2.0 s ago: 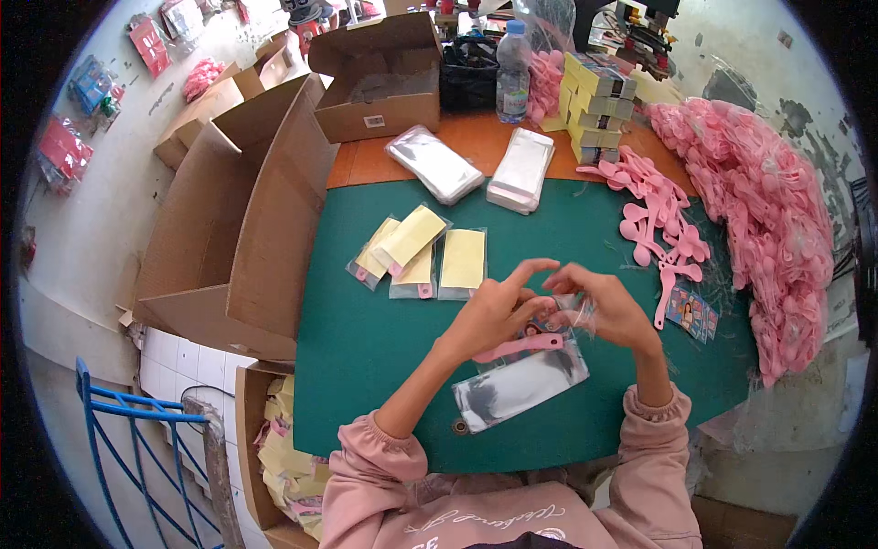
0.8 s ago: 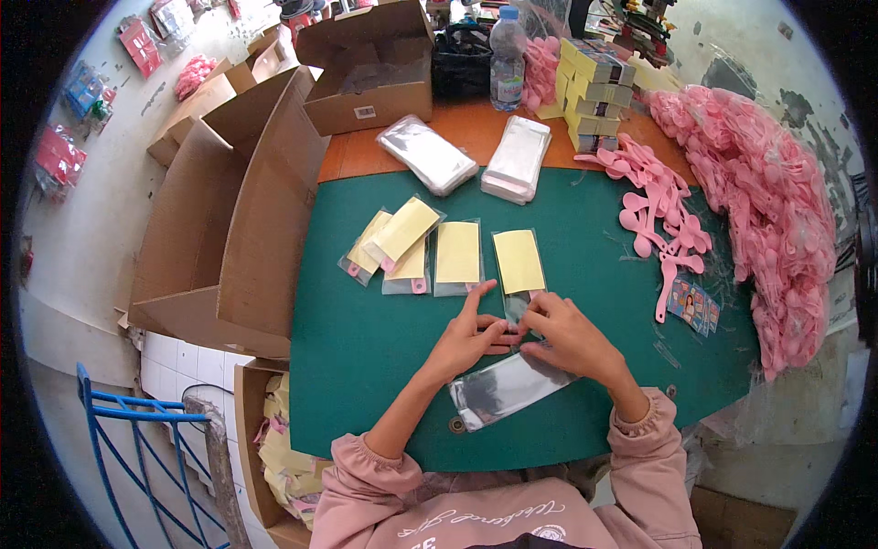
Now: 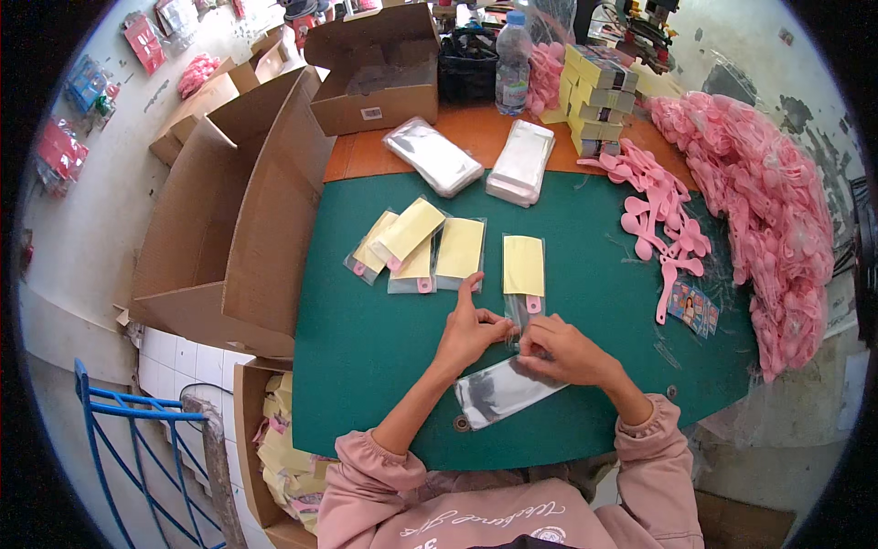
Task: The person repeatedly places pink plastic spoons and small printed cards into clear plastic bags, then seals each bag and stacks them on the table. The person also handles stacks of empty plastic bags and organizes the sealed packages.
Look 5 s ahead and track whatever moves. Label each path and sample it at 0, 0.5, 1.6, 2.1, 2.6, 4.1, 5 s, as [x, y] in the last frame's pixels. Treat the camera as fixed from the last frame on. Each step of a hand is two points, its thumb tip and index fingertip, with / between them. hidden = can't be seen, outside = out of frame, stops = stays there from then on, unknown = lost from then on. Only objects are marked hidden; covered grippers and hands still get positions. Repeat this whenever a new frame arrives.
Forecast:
clear bag with pink spoon and card: [524, 273] [520, 273] [525, 271] [529, 273] [527, 270] [471, 239] [469, 238]
pile of pink plastic spoons: [658, 203] [658, 203] [658, 203] [658, 203] [658, 203] [657, 198] [658, 240]
left hand: [507, 323]/[481, 278] [505, 319]/[509, 306] [506, 307]/[519, 303] [504, 323]/[505, 315] [509, 314]/[499, 312] [490, 304]/[469, 270] [541, 356]/[543, 335]
right hand: [523, 366]/[533, 355] [590, 304]/[590, 263] [536, 318]/[538, 294] [548, 323]/[551, 313] [545, 305]/[547, 312] [607, 167]/[623, 152] [666, 219]/[669, 208]

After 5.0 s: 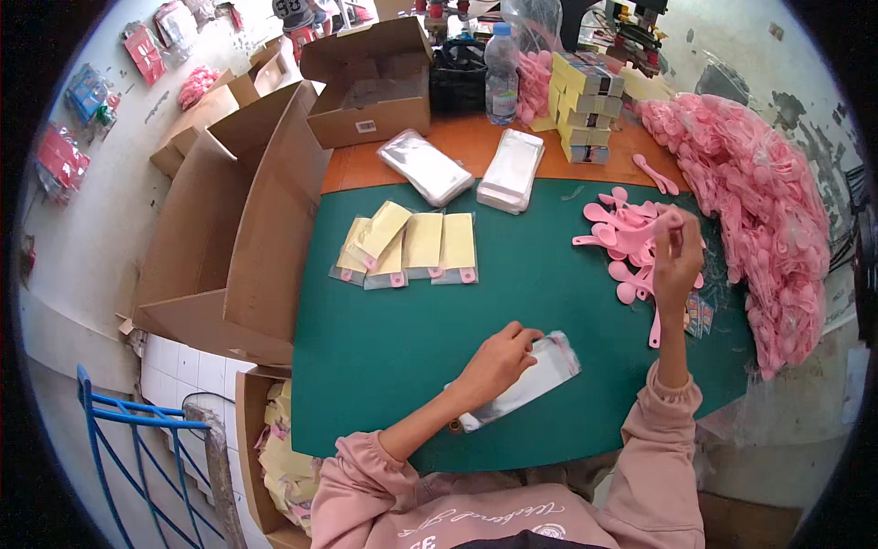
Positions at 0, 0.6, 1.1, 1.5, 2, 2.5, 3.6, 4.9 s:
pink plastic spoon: [656, 226] [571, 299] [548, 317] [504, 349] [487, 342] [487, 342] [489, 348] [498, 351]
clear plastic bag: [528, 373] [518, 337] [522, 338] [514, 335] [515, 306] [518, 316] [516, 336] [513, 337]
printed card with yellow back: hidden hidden hidden hidden [687, 313] [703, 278] [550, 325] [528, 324]
left hand: [536, 360]/[539, 339] [522, 328]/[514, 316] [524, 319]/[525, 305] [527, 300]/[543, 307] [504, 287]/[528, 303] [519, 295]/[535, 306] [536, 316]/[538, 313] [537, 319]/[528, 275]
right hand: [657, 222]/[660, 211] [600, 273]/[606, 262] [568, 290]/[581, 277] [564, 331]/[543, 300] [697, 316]/[707, 315] [727, 281]/[731, 273] [561, 306]/[549, 286] [538, 328]/[534, 310]

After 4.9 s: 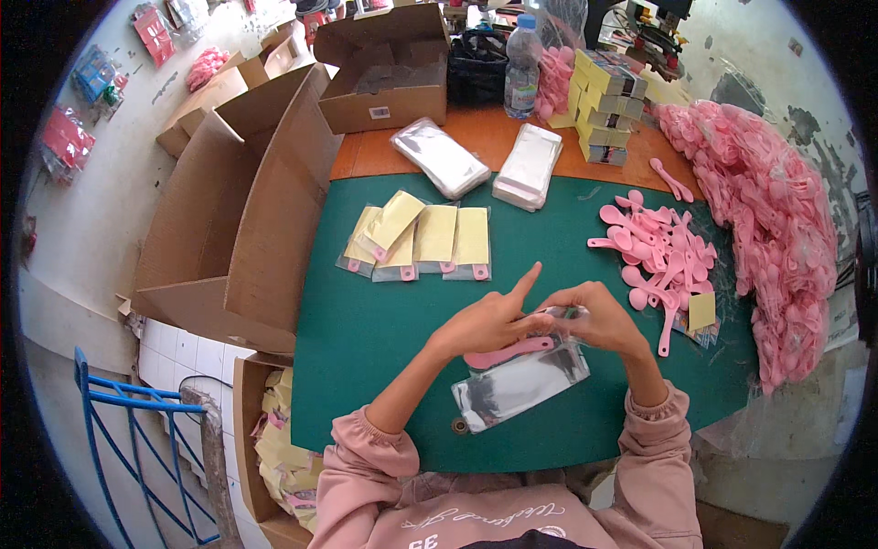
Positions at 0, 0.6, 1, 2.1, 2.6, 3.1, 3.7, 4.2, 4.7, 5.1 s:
pink plastic spoon: [505, 353] [549, 277] [535, 300] [526, 311] [540, 314] [538, 319] hidden hidden hidden hidden
clear plastic bag: [521, 339] [549, 271] [523, 273] [514, 284] [522, 286] [519, 289] [424, 246] stops
printed card with yellow back: [538, 327] [543, 264] [523, 264] [514, 273] [521, 279] [518, 283] [424, 240] stops
pink plastic spoon: hidden hidden hidden hidden hidden hidden [659, 290] [666, 290] [587, 324] [581, 303]
clear plastic bag: hidden hidden hidden hidden hidden hidden hidden [538, 376] [524, 353] [523, 352]
left hand: [546, 322]/[537, 275] [510, 298]/[507, 269] [502, 326]/[491, 287] [502, 319]/[516, 320] [512, 329]/[510, 318] [507, 322]/[497, 312] [469, 303]/[465, 278] [537, 355]/[545, 339] [528, 338]/[523, 328] [528, 335]/[523, 321]
right hand: [547, 331]/[543, 311] [566, 290]/[570, 266] [519, 349]/[521, 329] [633, 274]/[638, 253] [549, 322]/[551, 317] [546, 314]/[549, 303] [675, 301]/[675, 296] [688, 274]/[683, 274] [611, 296]/[611, 290] [621, 290]/[625, 278]

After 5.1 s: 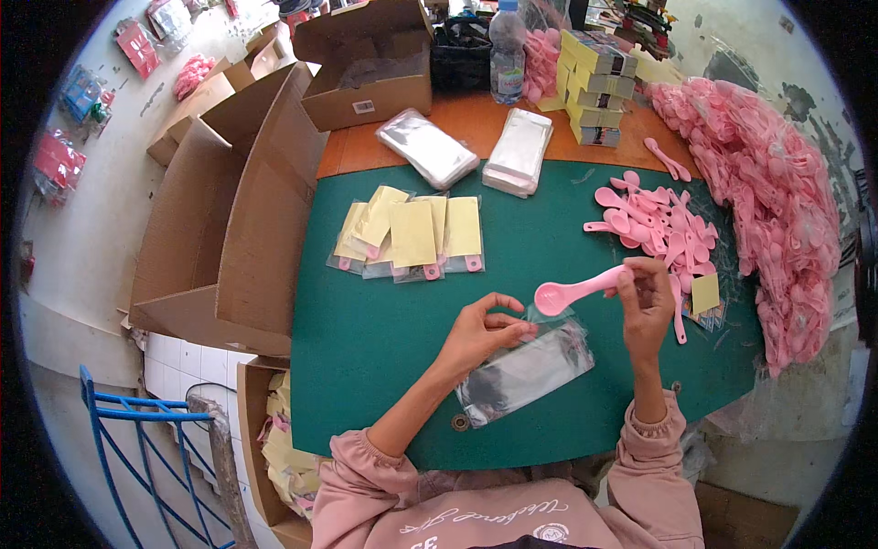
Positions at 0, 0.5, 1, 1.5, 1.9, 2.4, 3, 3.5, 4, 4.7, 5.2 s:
pink plastic spoon: [579, 290] [580, 288] [573, 292] [559, 307] [541, 335] [491, 332] [481, 329] [486, 335] [486, 339] [472, 360] [473, 361]
clear plastic bag: [521, 343] [518, 336] [519, 342] [518, 345] [533, 339] [512, 307] [509, 300] [506, 313] [514, 314] [522, 340] [523, 342]
printed card with yellow back: hidden hidden hidden hidden hidden hidden [695, 250] [572, 277] [585, 272] [541, 337] [542, 340]
left hand: [526, 325]/[520, 310] [524, 323]/[523, 307] [526, 333]/[525, 318] [529, 328]/[531, 309] [541, 315]/[547, 291] [519, 284]/[537, 293] [505, 282]/[523, 292] [516, 284]/[534, 294] [523, 288]/[537, 299] [537, 318]/[539, 317] [535, 324]/[538, 324]
right hand: [620, 275]/[623, 262] [624, 273]/[627, 261] [618, 276]/[622, 263] [600, 284]/[604, 270] [574, 296]/[582, 287] [627, 285]/[594, 268] [717, 265]/[724, 250] [603, 269]/[601, 241] [610, 269]/[610, 243] [574, 317]/[577, 311] [630, 253]/[616, 249]

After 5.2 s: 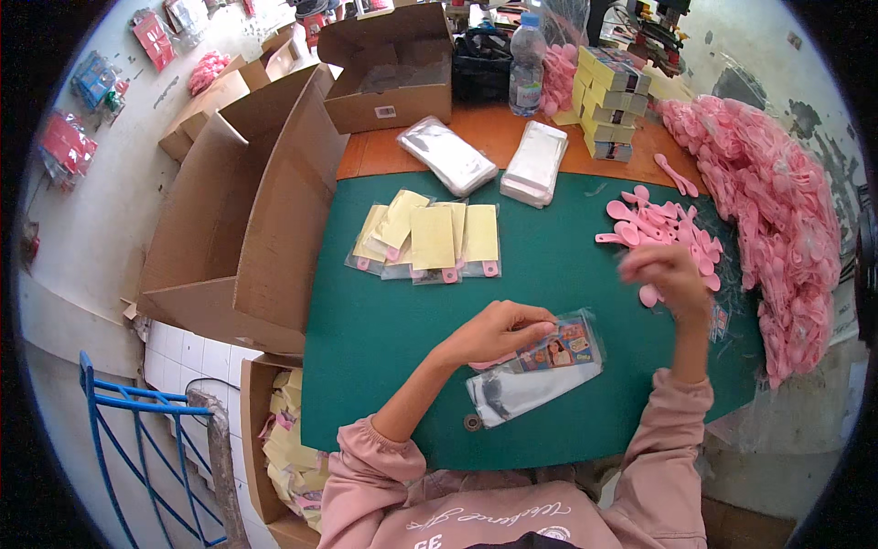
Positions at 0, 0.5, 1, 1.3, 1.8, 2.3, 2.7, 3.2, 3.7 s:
pink plastic spoon: [488, 362] [497, 354] [508, 351] [525, 355] [540, 325] [575, 288] [565, 295] [552, 303] [539, 312]
clear plastic bag: [538, 346] [534, 338] [538, 332] [539, 344] [550, 317] [576, 281] [539, 296] [538, 294] [530, 283]
printed card with yellow back: [556, 344] [557, 328] [571, 322] [555, 331] [554, 310] [570, 275] [540, 284] [540, 284] [532, 273]
left hand: [550, 329]/[552, 329] [544, 311]/[545, 322] [546, 314]/[547, 315] [551, 324]/[546, 275] [523, 326]/[532, 280] [529, 302]/[519, 261] [519, 338]/[504, 295] [521, 341]/[502, 294] [513, 329]/[498, 284]
right hand: [642, 263]/[628, 260] [581, 313]/[577, 302] [596, 304]/[601, 291] [563, 334]/[558, 314] [581, 311]/[589, 308] [588, 282]/[597, 279] [545, 362]/[542, 335] [525, 370]/[533, 354] [536, 366]/[545, 356]

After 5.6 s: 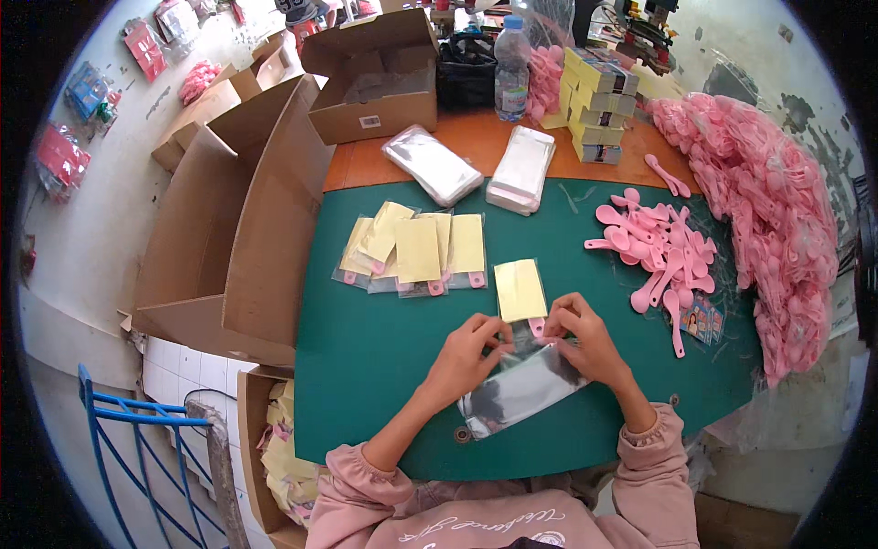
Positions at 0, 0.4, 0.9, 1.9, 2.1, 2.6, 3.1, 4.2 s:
clear bag with pink spoon and card: [468, 250] [468, 250] [468, 250] [455, 233] [429, 236] stops
clear plastic bag: [418, 255] [418, 255] [418, 255] [405, 248] [381, 257] [375, 269] stops
printed card with yellow back: [417, 250] [417, 250] [417, 250] [405, 242] [381, 251] [374, 263] stops
pink plastic spoon: [538, 327] [542, 329] [540, 329] hidden hidden [431, 298] stops
clear plastic bag: [521, 298] [523, 300] [523, 298] [480, 260] [455, 260] [447, 269] stops
printed card with yellow back: [520, 290] [521, 294] [521, 291] [482, 256] [458, 256] [450, 265] stops
pink plastic spoon: hidden hidden hidden hidden [660, 246] [603, 314] [590, 314] [501, 381]
clear plastic bag: hidden hidden hidden hidden hidden [531, 382] [523, 341] [523, 359]
pile of sealed yellow-backed packages: [384, 248] [384, 248] [384, 248] [381, 248] [359, 255] stops
left hand: [506, 342]/[504, 329] [511, 343]/[502, 341] [511, 339]/[502, 326] [473, 287]/[471, 248] [446, 283]/[440, 247] [546, 359]/[548, 339] [533, 339]/[526, 325] [537, 329]/[553, 340]
right hand: [548, 340]/[552, 328] [547, 327]/[550, 326] [547, 325]/[549, 319] [628, 245]/[628, 230] [654, 245]/[656, 232] [631, 285]/[633, 270] [618, 297]/[625, 290] [598, 359]/[548, 335]

